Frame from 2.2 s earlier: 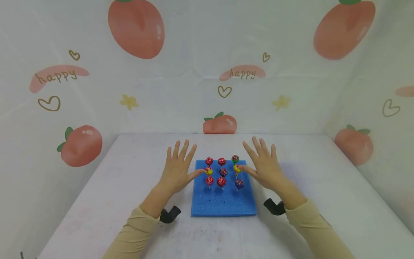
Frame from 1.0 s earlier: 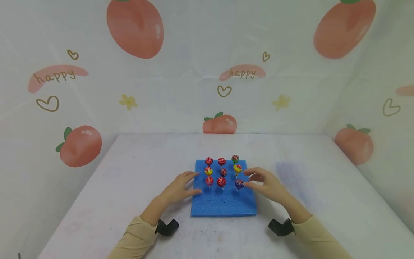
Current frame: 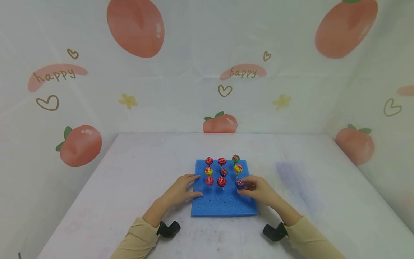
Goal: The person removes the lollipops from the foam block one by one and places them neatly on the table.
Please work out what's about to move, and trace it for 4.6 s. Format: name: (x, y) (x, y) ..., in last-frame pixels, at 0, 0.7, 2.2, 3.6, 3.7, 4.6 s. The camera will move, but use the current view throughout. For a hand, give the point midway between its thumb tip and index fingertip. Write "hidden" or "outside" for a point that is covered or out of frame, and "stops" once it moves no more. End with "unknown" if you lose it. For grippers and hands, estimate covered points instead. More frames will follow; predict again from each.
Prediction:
purple lollipop: (240, 184) (240, 184) (244, 180) (261, 170) (262, 169) (257, 167)
right hand: (237, 190) (237, 190) (240, 185) (258, 175) stops

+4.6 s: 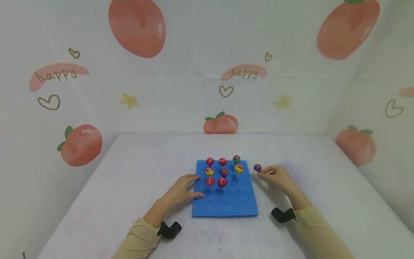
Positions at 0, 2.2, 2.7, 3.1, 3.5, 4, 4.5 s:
right hand: (258, 177) (255, 172) (246, 172) (239, 175) stops

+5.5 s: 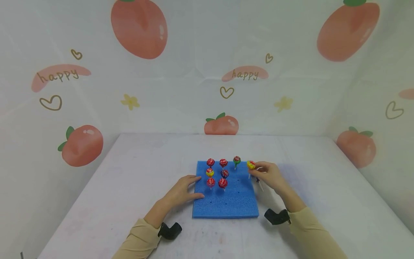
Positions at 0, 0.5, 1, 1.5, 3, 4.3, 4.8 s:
yellow lollipop: (251, 165) (261, 164) (266, 165) (268, 166) (263, 171) (261, 172) hidden
right hand: (249, 171) (259, 171) (264, 171) (266, 173) (264, 180) (264, 178) (260, 171)

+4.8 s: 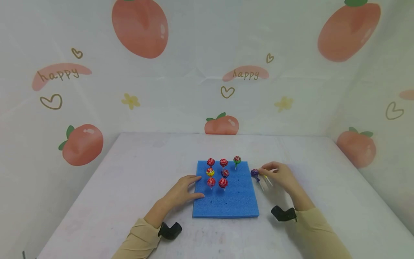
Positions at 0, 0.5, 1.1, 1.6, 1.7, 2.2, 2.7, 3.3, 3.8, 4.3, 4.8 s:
red lollipop: (223, 183) (223, 183) (223, 183) (223, 183) (223, 183) (223, 183) (223, 185) (223, 182) (224, 180) (231, 176) (242, 171)
right hand: (260, 171) (244, 174) (230, 183) (224, 189) (224, 189) (222, 190) (222, 190) (223, 187) (224, 185) (230, 181) (241, 177)

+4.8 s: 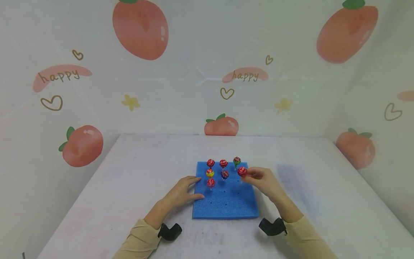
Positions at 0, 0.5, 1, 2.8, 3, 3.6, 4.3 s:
red lollipop: (242, 172) (251, 168) (261, 165) (273, 169) (272, 169) (270, 170) (269, 172)
right hand: (241, 178) (250, 174) (260, 170) (274, 177) (274, 178) (273, 179) (272, 181)

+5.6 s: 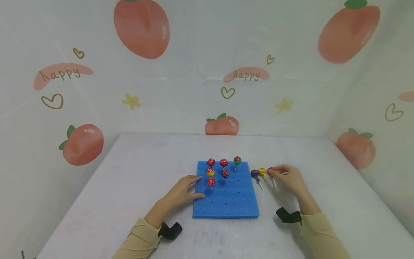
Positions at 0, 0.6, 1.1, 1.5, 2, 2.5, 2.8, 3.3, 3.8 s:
dark brown lollipop: (225, 173) (225, 173) (225, 173) (225, 173) (225, 175) (226, 173) (226, 172) (229, 170) (240, 167)
right hand: (270, 173) (243, 172) (226, 178) (224, 179) (223, 179) (223, 177) (224, 176) (227, 175) (238, 173)

